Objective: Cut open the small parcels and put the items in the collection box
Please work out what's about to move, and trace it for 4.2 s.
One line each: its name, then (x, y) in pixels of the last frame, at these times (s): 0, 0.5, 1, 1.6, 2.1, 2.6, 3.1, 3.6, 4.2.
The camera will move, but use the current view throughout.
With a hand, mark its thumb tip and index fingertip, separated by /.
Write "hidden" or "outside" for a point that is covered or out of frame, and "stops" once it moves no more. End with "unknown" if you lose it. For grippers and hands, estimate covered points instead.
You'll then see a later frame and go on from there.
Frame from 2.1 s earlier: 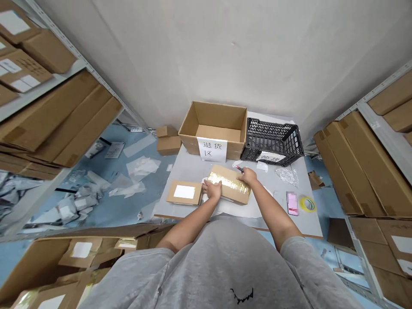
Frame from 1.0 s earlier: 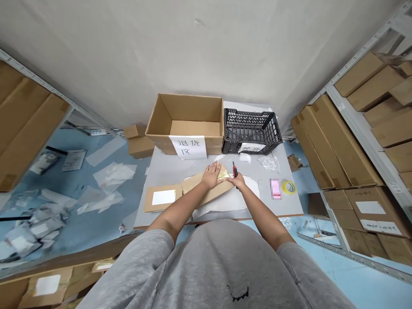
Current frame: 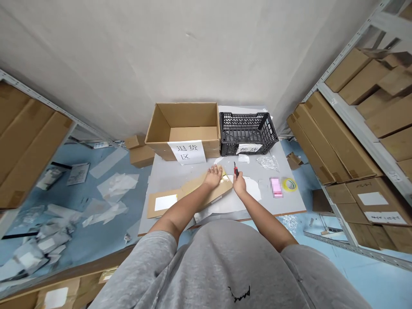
red and black utility knife: (236, 173) (225, 185) (230, 178) (235, 171) (235, 173) (236, 176) (239, 190) stops
left hand: (221, 176)/(221, 166) (223, 176)/(221, 167) (224, 175)/(221, 167) (228, 183)/(230, 172) (234, 190)/(229, 181) (231, 185)/(229, 182) (229, 183)/(228, 182) stops
right hand: (231, 175)/(234, 175) (225, 178)/(223, 182) unknown

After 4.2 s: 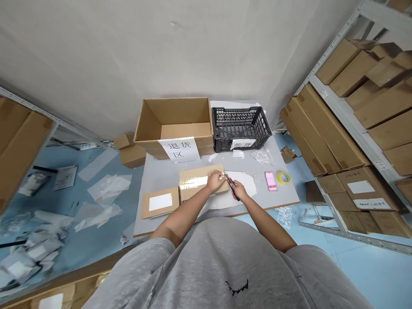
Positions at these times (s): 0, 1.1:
red and black utility knife: (232, 186) (230, 171)
left hand: (224, 178)/(223, 179) (185, 180)/(178, 178)
right hand: (229, 183)/(230, 186) (222, 172)/(227, 174)

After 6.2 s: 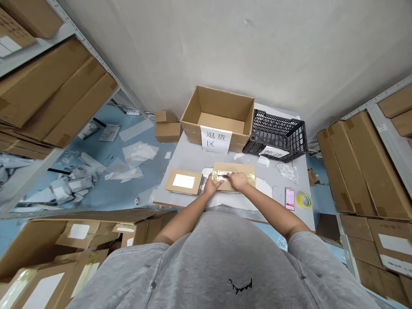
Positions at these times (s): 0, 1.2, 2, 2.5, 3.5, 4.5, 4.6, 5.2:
red and black utility knife: (227, 177) (260, 174) (258, 180) (258, 179) (258, 179) (251, 185) stops
left hand: (224, 181)/(215, 172) (243, 173)/(241, 161) (246, 180)/(249, 167) (249, 179)/(252, 170) (250, 178)/(252, 168) stops
right hand: (229, 178)/(229, 177) (251, 179)/(257, 176) (249, 180)/(254, 180) unknown

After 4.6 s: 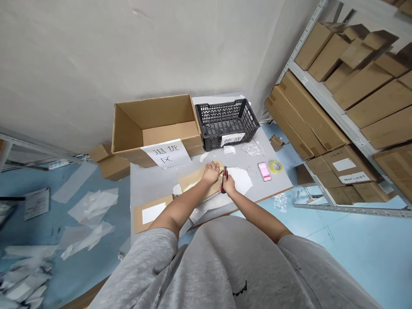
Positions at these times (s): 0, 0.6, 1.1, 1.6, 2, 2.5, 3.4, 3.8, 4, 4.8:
red and black utility knife: (224, 179) (225, 181) (224, 181) (228, 166) (230, 169) (236, 179) (235, 182) (235, 182) (238, 185) (241, 189)
left hand: (221, 171)/(218, 164) (219, 172)/(217, 164) (221, 171)/(218, 163) (225, 181)/(219, 168) (231, 183)/(221, 175) (227, 178)/(223, 177) stops
right hand: (223, 176)/(222, 177) (225, 179)/(223, 179) (223, 177)/(222, 178) (222, 170)/(228, 169) (223, 172)/(228, 170) (232, 175)/(233, 178) (231, 179)/(233, 182) (232, 180)/(234, 182) (233, 182)/(235, 184) (234, 185)/(237, 187)

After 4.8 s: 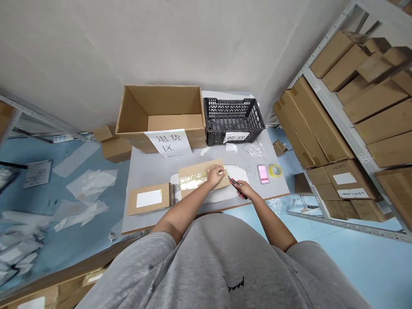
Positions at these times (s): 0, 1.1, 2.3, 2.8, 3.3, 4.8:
red and black utility knife: (238, 188) (229, 164) (213, 158) (222, 171) (221, 186) (219, 171)
left hand: (225, 173)/(225, 173) (209, 197)/(206, 185) (191, 174)/(183, 168) (201, 183)/(194, 174) unknown
right hand: (231, 182)/(234, 185) (222, 168)/(228, 166) (207, 166)/(214, 162) (215, 175)/(221, 177) (215, 182)/(218, 184) (219, 168)/(218, 168)

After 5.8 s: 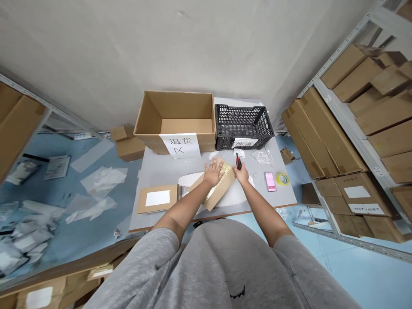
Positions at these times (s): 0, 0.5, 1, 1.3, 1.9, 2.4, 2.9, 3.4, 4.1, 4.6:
small taped cardboard parcel: (212, 184) (209, 177) stops
red and black utility knife: (238, 163) (235, 179) (235, 166) (234, 165) (238, 184) (236, 187) (236, 189) (243, 180) (230, 162) (240, 177)
left hand: (224, 171)/(221, 161) (224, 177)/(226, 164) (229, 184)/(225, 174) (232, 184)/(227, 175) (229, 180)/(228, 177) (229, 180)/(229, 177) (229, 177)/(229, 177) (229, 178)/(228, 174) (204, 192)/(203, 179) (204, 192)/(202, 178)
right hand: (233, 165)/(237, 166) (231, 173)/(234, 178) (226, 168)/(232, 170) (226, 169)/(232, 170) (237, 181)/(236, 184) (235, 184)/(234, 186) (234, 185)/(234, 187) (238, 178)/(240, 181) (224, 172)/(231, 165) (239, 177)/(242, 173)

